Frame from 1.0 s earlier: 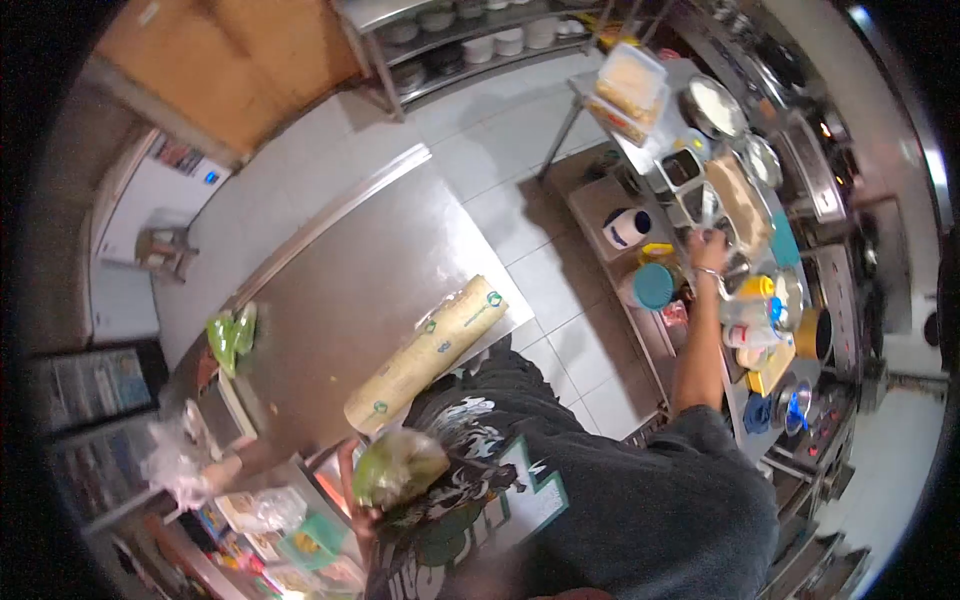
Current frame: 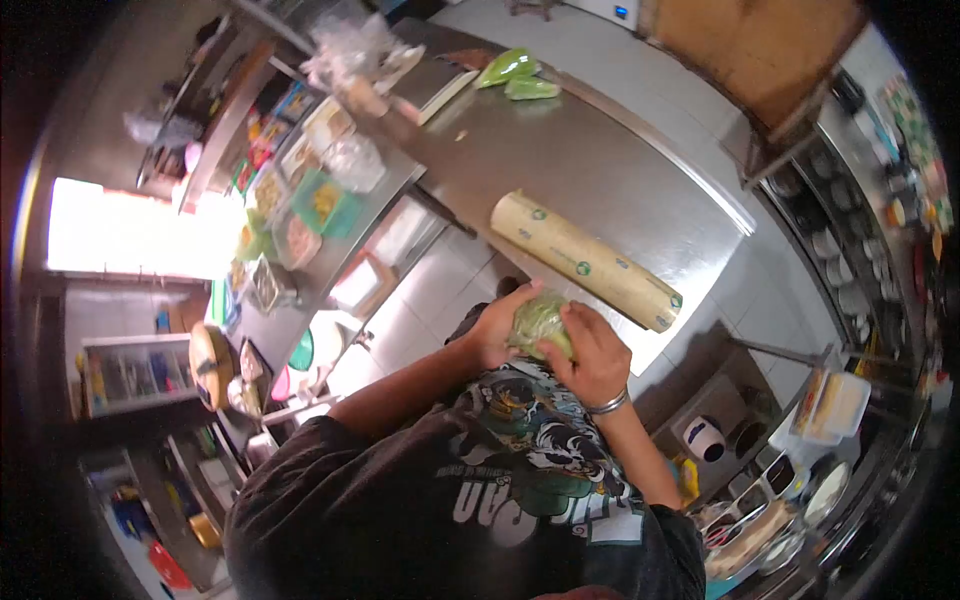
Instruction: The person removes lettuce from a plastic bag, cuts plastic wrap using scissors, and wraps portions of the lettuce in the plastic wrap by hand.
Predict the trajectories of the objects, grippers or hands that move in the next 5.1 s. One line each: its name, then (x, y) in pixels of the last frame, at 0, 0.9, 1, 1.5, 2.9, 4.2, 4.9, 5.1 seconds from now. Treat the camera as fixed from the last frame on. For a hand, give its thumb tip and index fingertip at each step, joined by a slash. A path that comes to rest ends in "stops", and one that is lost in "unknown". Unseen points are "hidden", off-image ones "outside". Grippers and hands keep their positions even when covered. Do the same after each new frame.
roll of plastic wrap: (585, 261) (570, 268) (548, 279) (505, 342) hidden (469, 241) stops
plastic-wrapped lettuce: (540, 325) (350, 426) (351, 444) (378, 468) (385, 445) (359, 416) (312, 297) (315, 273)
plastic-wrapped lettuce: (531, 88) (531, 88) (531, 88) (531, 88) (531, 88) (531, 88) (457, 148) (349, 246)
left hand: (536, 284)/(558, 304) (333, 417)/(348, 411) (335, 435)/(347, 430) (360, 457)/(373, 456) (393, 430)/(380, 440) (365, 405)/(360, 408) (284, 302)/(308, 277) (300, 279)/(321, 261)
right hand: (542, 345)/(569, 309) (630, 321)/(616, 319) (594, 347)/(584, 339) (529, 339)/(542, 332) (423, 244)/(424, 242) (552, 105)/(556, 104) (466, 164)/(476, 173) (360, 257)/(356, 257)

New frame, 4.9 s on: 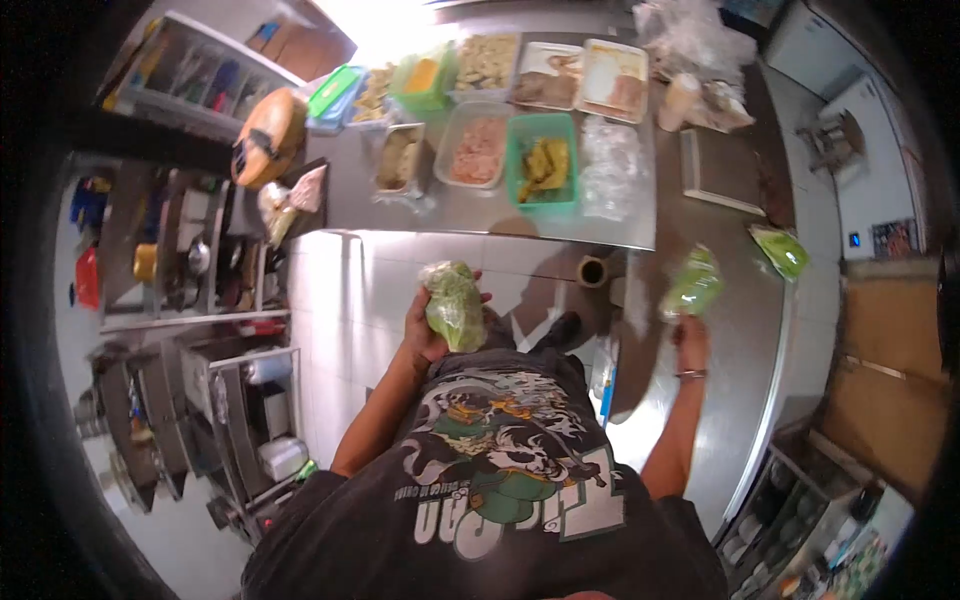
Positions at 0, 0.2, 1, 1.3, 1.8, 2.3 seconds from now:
plastic-wrapped lettuce: (453, 304) (481, 290) (481, 348) (487, 362) (402, 362) (308, 506)
plastic-wrapped lettuce: (691, 285) (543, 312) (472, 407) (476, 408) (382, 374) (326, 514)
plastic-wrapped lettuce: (780, 250) (780, 250) (781, 248) (777, 247) (590, 315) (371, 527)
left hand: (418, 281)/(464, 264) (462, 288)/(496, 271) (439, 408)/(464, 308) (453, 449)/(483, 326) (359, 391)/(392, 364) (321, 550)/(311, 487)
right hand: (683, 314)/(678, 328) (548, 365)/(541, 343) (754, 247)/(777, 225) (783, 252)/(789, 237) (571, 316)/(582, 307) (349, 486)/(356, 481)

